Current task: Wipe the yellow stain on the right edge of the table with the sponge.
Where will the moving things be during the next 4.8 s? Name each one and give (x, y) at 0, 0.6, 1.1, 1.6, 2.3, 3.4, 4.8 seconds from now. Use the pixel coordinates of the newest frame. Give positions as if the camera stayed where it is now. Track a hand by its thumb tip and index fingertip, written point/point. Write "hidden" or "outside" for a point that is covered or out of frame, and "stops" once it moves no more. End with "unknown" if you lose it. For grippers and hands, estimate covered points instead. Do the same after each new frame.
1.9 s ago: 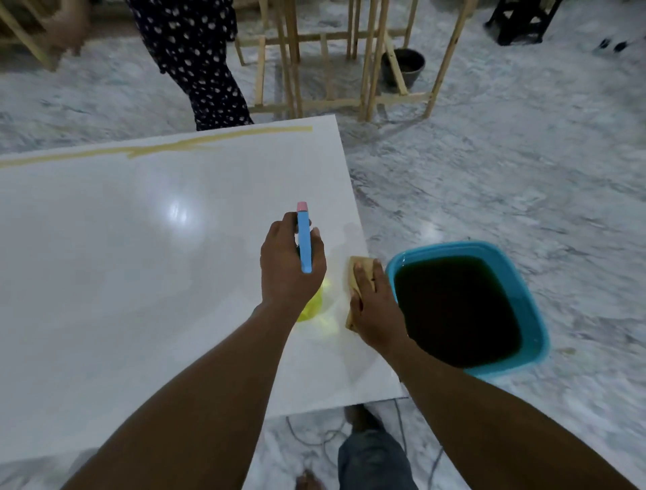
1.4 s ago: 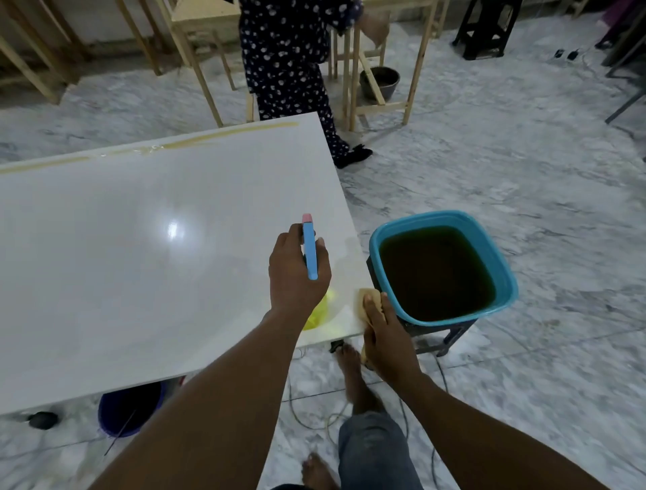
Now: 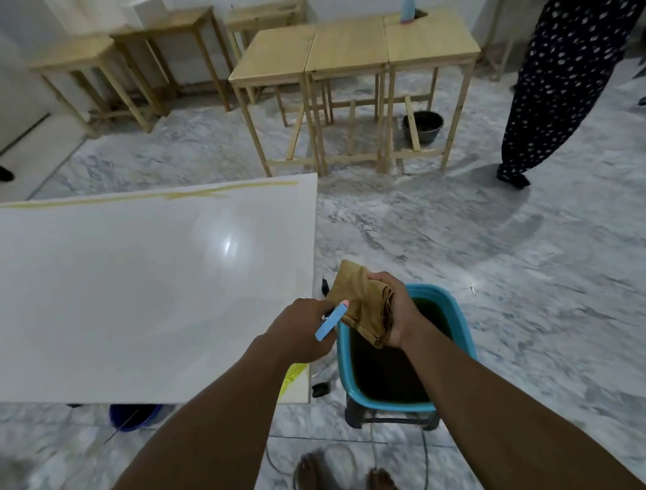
yellow spray bottle with blue trigger head: (311, 347) (285, 234) (287, 188) (283, 192) (268, 273) (242, 403) (521, 223)
tan folded cleaning cloth (sponge): (363, 301) (330, 235) (305, 174) (309, 190) (304, 270) (322, 450) (608, 174)
left hand: (333, 326)/(332, 324) (296, 204)/(291, 199) (291, 163)/(289, 166) (281, 171)/(281, 170) (265, 241)/(262, 243) (262, 361)/(259, 354) (541, 190)/(534, 187)
right hand: (367, 274)/(346, 289) (332, 222)/(328, 222) (304, 181)/(307, 171) (310, 192)/(309, 184) (308, 275)/(304, 263) (321, 423)/(316, 423) (628, 144)/(606, 165)

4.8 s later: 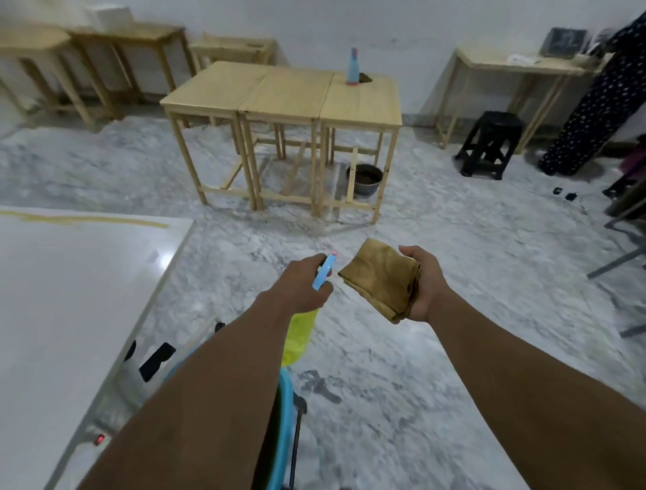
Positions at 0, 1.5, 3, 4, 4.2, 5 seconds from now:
yellow spray bottle with blue trigger head: (304, 316) (180, 142) outside outside outside outside
tan folded cleaning cloth (sponge): (382, 279) (186, 104) outside outside outside outside
left hand: (327, 284)/(324, 279) (173, 122)/(171, 120) outside outside outside outside
right hand: (400, 253)/(380, 270) (184, 89)/(181, 102) outside outside outside outside

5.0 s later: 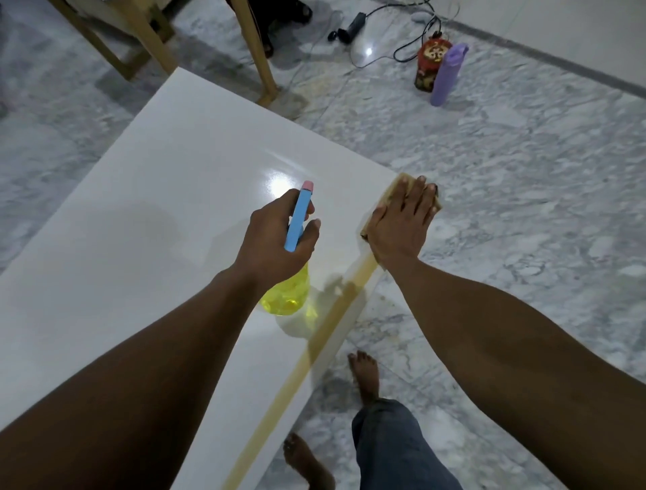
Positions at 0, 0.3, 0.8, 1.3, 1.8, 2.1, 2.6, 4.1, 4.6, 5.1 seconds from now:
yellow spray bottle with blue trigger head: (291, 263) (261, 301) (154, 445) outside outside outside outside outside outside outside
tan folded cleaning cloth (sponge): (398, 207) (378, 241) (306, 359) (255, 442) outside outside outside outside outside outside
left hand: (320, 219)/(313, 207) (291, 256)/(286, 241) (184, 403)/(183, 385) outside outside outside outside outside outside outside
right hand: (384, 210)/(406, 187) (363, 244)/(386, 219) (290, 361)/(314, 334) (239, 443)/(264, 413) outside outside outside outside outside outside

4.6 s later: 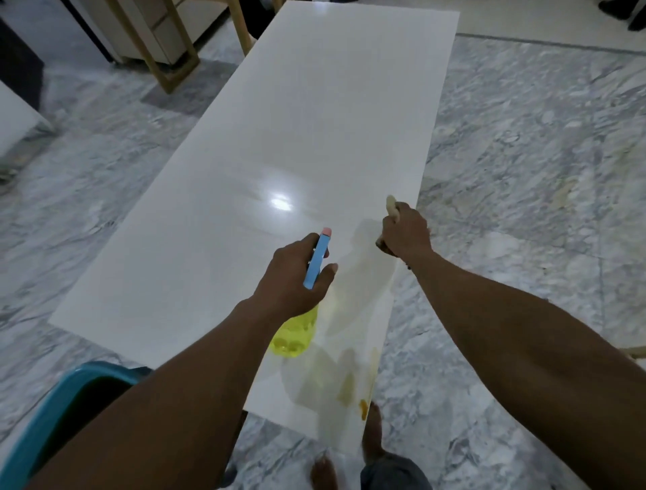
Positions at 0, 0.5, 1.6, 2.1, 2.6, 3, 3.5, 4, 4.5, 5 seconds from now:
yellow spray bottle with blue trigger head: (302, 305) (299, 278) (238, 483) outside outside outside outside outside (495, 357) (497, 182)
tan folded cleaning cloth (sponge): (390, 222) (381, 232) (345, 416) (391, 478) (357, 457) (388, 412) (349, 461) (445, 466) (592, 316) (555, 152)
left hand: (335, 263)/(324, 253) (327, 242)/(317, 235) (287, 441)/(278, 429) (306, 483)/(302, 458) outside (320, 485)/(317, 468) (316, 485)/(313, 466) (376, 456)/(372, 435) (555, 323)/(544, 308) (541, 156)/(541, 144)
right hand: (390, 217)/(392, 215) (366, 236)/(378, 219) (339, 454)/(340, 413) (398, 470)/(388, 451) (380, 452)/(351, 436) (391, 407)/(388, 375) (351, 472)/(351, 439) (467, 441)/(434, 434) (627, 298)/(574, 295) (582, 122)/(538, 137)

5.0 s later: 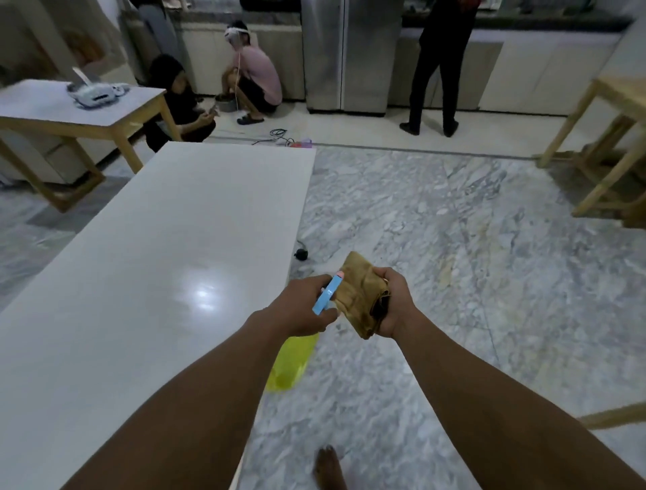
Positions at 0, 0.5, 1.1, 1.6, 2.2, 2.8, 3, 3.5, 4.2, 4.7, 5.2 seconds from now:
yellow spray bottle with blue trigger head: (303, 340) (304, 222) (296, 143) (294, 138) (288, 157) (265, 212) (259, 237) (240, 277) (179, 435) outside outside
tan folded cleaning cloth (sponge): (360, 293) (348, 193) (315, 155) (308, 149) (305, 167) (294, 209) (290, 228) (279, 278) (249, 406) outside outside
left hand: (337, 309)/(335, 297) (327, 201)/(324, 199) (302, 132)/(297, 129) (300, 126)/(294, 128) (293, 146)/(288, 143) (269, 194)/(264, 189) (263, 217)/(257, 211) (247, 250)/(240, 245) (196, 387)/(189, 374) outside outside
right hand: (371, 268)/(346, 279) (357, 177)/(340, 187) (316, 144)/(315, 141) (308, 148)/(308, 144) (305, 169)/(305, 162) (290, 214)/(292, 203) (286, 232)/(289, 222) (276, 281)/(278, 266) (244, 418)/(249, 387) outside outside

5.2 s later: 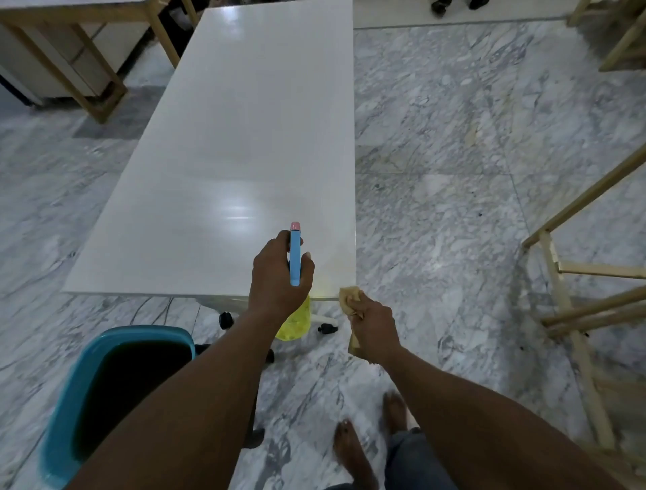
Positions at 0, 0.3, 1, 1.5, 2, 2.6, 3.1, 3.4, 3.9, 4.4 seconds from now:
yellow spray bottle with blue trigger head: (294, 293) (288, 293) outside outside outside outside outside outside (62, 188) (57, 203)
tan folded cleaning cloth (sponge): (352, 311) (368, 306) (105, 272) outside outside outside outside (44, 183) (86, 247) (64, 279)
left hand: (306, 253)/(299, 244) (304, 248)/(294, 235) (5, 300)/outside outside outside outside outside outside (71, 186)/(86, 175) (60, 207)/(76, 202)
right hand: (354, 315)/(347, 300) (342, 282)/(351, 291) (107, 250)/(109, 251) outside outside outside outside (37, 169)/(61, 173) (80, 242)/(102, 248) (62, 275)/(74, 280)

